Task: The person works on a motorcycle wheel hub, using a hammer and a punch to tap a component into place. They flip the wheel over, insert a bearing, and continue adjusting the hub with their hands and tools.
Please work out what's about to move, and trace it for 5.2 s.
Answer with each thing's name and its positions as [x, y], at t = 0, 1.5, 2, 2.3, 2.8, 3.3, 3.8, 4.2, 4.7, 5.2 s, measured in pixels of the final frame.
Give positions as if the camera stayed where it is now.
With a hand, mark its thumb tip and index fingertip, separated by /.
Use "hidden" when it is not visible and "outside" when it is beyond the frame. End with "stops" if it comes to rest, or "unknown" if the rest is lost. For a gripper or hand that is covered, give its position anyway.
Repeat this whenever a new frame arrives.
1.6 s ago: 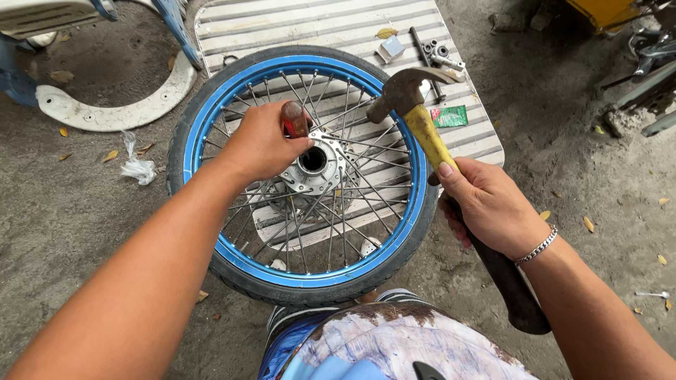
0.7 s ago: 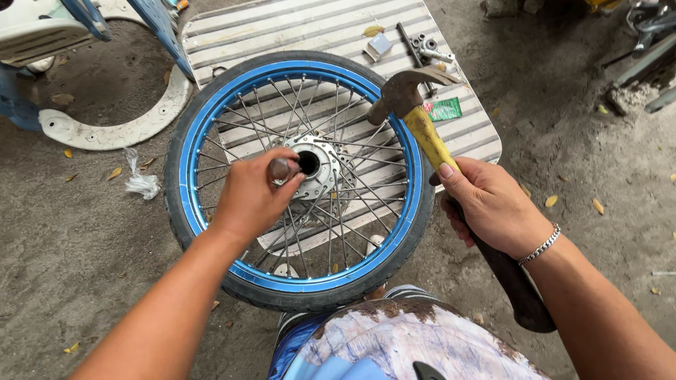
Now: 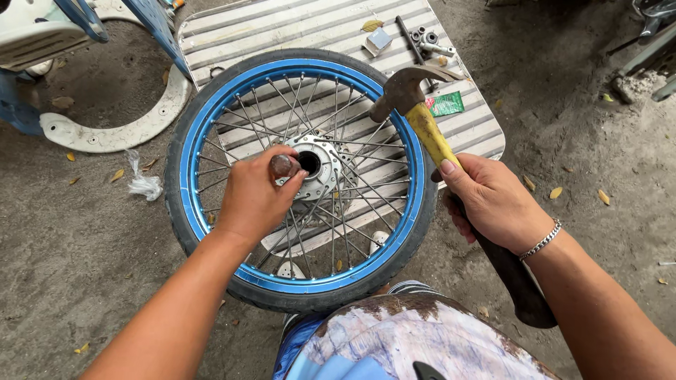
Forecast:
yellow and black claw hammer: [450, 172] [453, 164] [413, 168] [368, 178] [354, 207] [353, 191] [625, 100] [429, 140] [418, 171] [413, 169]
red-handled screwdriver: [283, 166] [278, 134] [291, 135] [290, 135] [288, 142] [287, 136] [290, 132] [277, 118] [277, 145] [286, 149]
left hand: [302, 172]/[296, 157] [297, 148]/[282, 139] [305, 148]/[289, 143] [303, 149]/[288, 141] [301, 157]/[288, 138] [297, 158]/[286, 146] [302, 155]/[289, 144] [294, 147]/[280, 138] [293, 161]/[279, 154] [299, 165]/[286, 159]
right hand: [443, 161]/[439, 192] [437, 156]/[439, 183] [400, 167]/[405, 185] [357, 180]/[364, 194] [336, 199]/[351, 205] [338, 191]/[356, 195] [353, 175]/[369, 190] [408, 144]/[414, 171] [408, 163]/[407, 183] [405, 168]/[402, 189]

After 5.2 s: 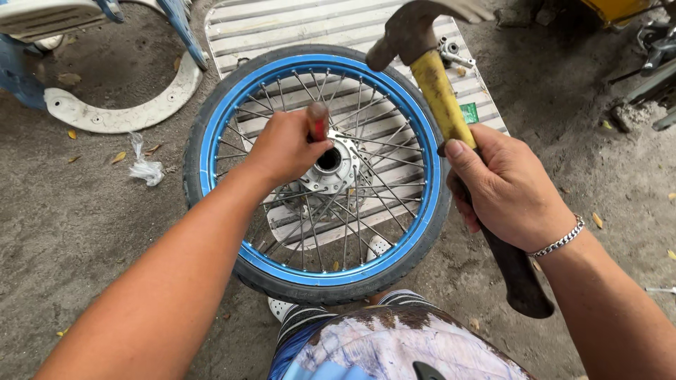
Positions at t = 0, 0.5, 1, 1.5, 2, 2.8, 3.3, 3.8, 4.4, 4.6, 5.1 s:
yellow and black claw hammer: [462, 142] [436, 151] [432, 157] [427, 162] [501, 158] [467, 171] stops
red-handled screwdriver: [319, 127] [323, 127] [321, 125] [323, 122] [359, 51] [438, 112] [407, 100] [345, 137] [385, 96] [449, 85] [434, 98]
left hand: [331, 144]/[317, 138] [330, 145]/[319, 139] [320, 150]/[317, 138] [329, 145]/[323, 133] [398, 71]/[383, 57] [449, 103]/[456, 98] [308, 162]/[288, 134] [223, 221]/[181, 242] [219, 214]/[210, 228] stops
right hand: [450, 143]/[442, 165] [427, 154]/[427, 180] [413, 174]/[408, 194] [416, 162]/[418, 185] [489, 154]/[503, 149] [469, 108]/[458, 123] [436, 92]/[425, 88] [350, 132]/[349, 119] [410, 75]/[411, 76] [474, 82]/[470, 95] [440, 114]/[451, 103]

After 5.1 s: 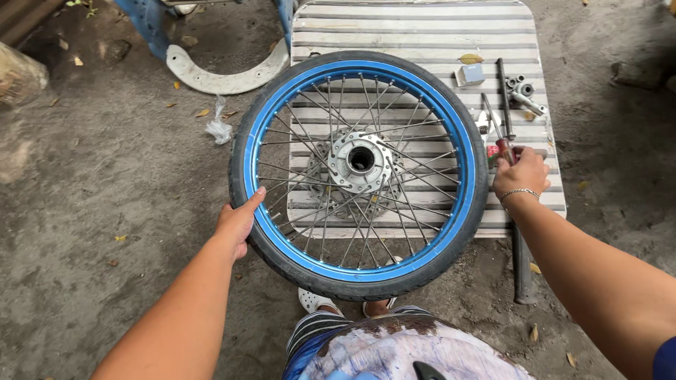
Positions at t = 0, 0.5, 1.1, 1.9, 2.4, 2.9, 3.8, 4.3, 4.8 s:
blue-rimmed motorcycle wheel: [359, 173] [353, 181] [319, 197] [357, 103] [390, 62] [427, 15] [445, 19] [374, 103] [375, 161]
red-handled screwdriver: [502, 142] [532, 144] stops
small metal wheel bearing: hidden hidden hidden [345, 181] [345, 181] [348, 178] [276, 232] [230, 251] [276, 211]
left hand: [262, 189]/[248, 201] [239, 206]/[245, 218] [264, 224]/[286, 236] [347, 213]/[329, 193] [355, 191]/[331, 167] [353, 188]/[334, 169] [307, 215]/[285, 198] [276, 224]/[252, 210] [307, 197]/[285, 180]
right hand: [502, 160]/[518, 152] [342, 222]/[348, 209] [292, 315]/[289, 265] [391, 117]/[400, 35] unknown

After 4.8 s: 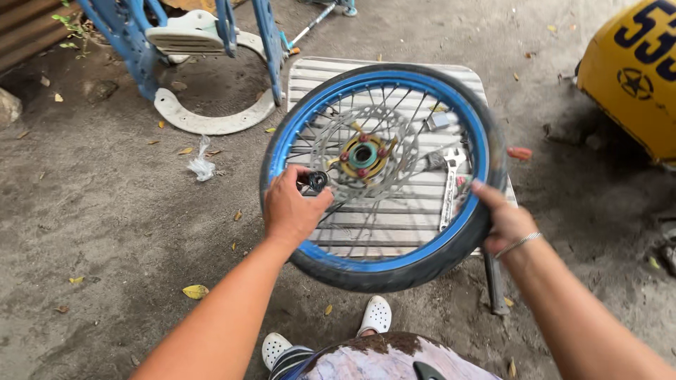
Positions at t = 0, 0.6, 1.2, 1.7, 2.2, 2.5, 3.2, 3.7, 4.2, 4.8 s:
blue-rimmed motorcycle wheel: [380, 171] [355, 198] [350, 204] [338, 200] stops
small metal wheel bearing: [317, 180] [303, 147] [215, 181] [201, 224] [322, 188] [350, 173] stops
left hand: [328, 190]/[309, 176] [288, 158]/[298, 160] [216, 182]/[236, 183] [199, 223]/[217, 220] [325, 198]/[315, 192] [348, 196]/[338, 178] [347, 199]/[344, 177] [346, 196]/[345, 174] [344, 198]/[343, 179] [346, 197]/[339, 176]
right hand: [474, 183]/[464, 191] [428, 250]/[425, 258] [432, 242]/[454, 245] [369, 223]/[372, 201] [403, 224]/[405, 206] [414, 232]/[418, 216] [419, 240]/[426, 221] [419, 240]/[425, 222] [420, 241]/[427, 224] [425, 246]/[430, 228]

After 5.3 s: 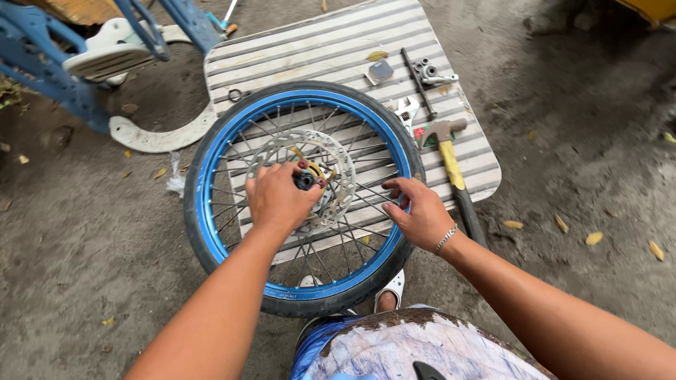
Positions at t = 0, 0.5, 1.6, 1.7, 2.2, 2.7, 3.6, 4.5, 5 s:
red-handled screwdriver: hidden hidden hidden hidden [445, 149] [445, 149] [424, 149] [450, 148] [497, 93]
small metal wheel bearing: [304, 180] [346, 176] [602, 127] [610, 122] [577, 98] [495, 94] [471, 98] [498, 82] [537, 60]
left hand: [319, 190]/[299, 173] [359, 187]/[340, 170] [629, 128]/[595, 134] [638, 121]/[607, 130] [588, 99]/[574, 108] [475, 145]/[459, 147] [425, 144]/[419, 143] [462, 146]/[456, 150] [521, 96]/[502, 98]
right hand: [386, 205]/[386, 184] [394, 194]/[393, 168] [624, 148]/[614, 112] [638, 138]/[628, 105] [598, 105]/[583, 89] [502, 95]/[494, 88] [478, 97]/[471, 94] [504, 84]/[497, 78] [549, 63]/[540, 56]

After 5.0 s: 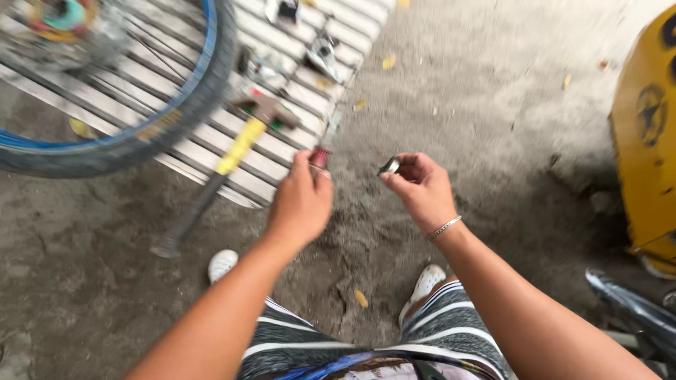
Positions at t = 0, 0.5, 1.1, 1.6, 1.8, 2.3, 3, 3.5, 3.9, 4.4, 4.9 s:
blue-rimmed motorcycle wheel: [74, 47] [74, 47] [74, 47] [74, 47] [74, 47] [74, 47] [78, 75] [88, 71] [114, 76] [79, 70] outside
red-handled screwdriver: [320, 156] [296, 132] [289, 69] [245, 62] stops
small metal wheel bearing: [390, 167] [329, 146] [342, 92] [321, 50] [278, 39] [244, 68] stops
left hand: [324, 176]/[311, 163] [304, 138]/[302, 144] [307, 86]/[279, 79] [283, 86]/[254, 69] [241, 94]/[216, 79] [145, 125]/[133, 107] outside outside outside outside outside
right hand: [387, 176]/[392, 163] [316, 155]/[332, 137] [334, 101]/[344, 85] [314, 55]/[324, 47] [272, 49]/[278, 33] [229, 69]/[232, 42] outside outside outside outside outside

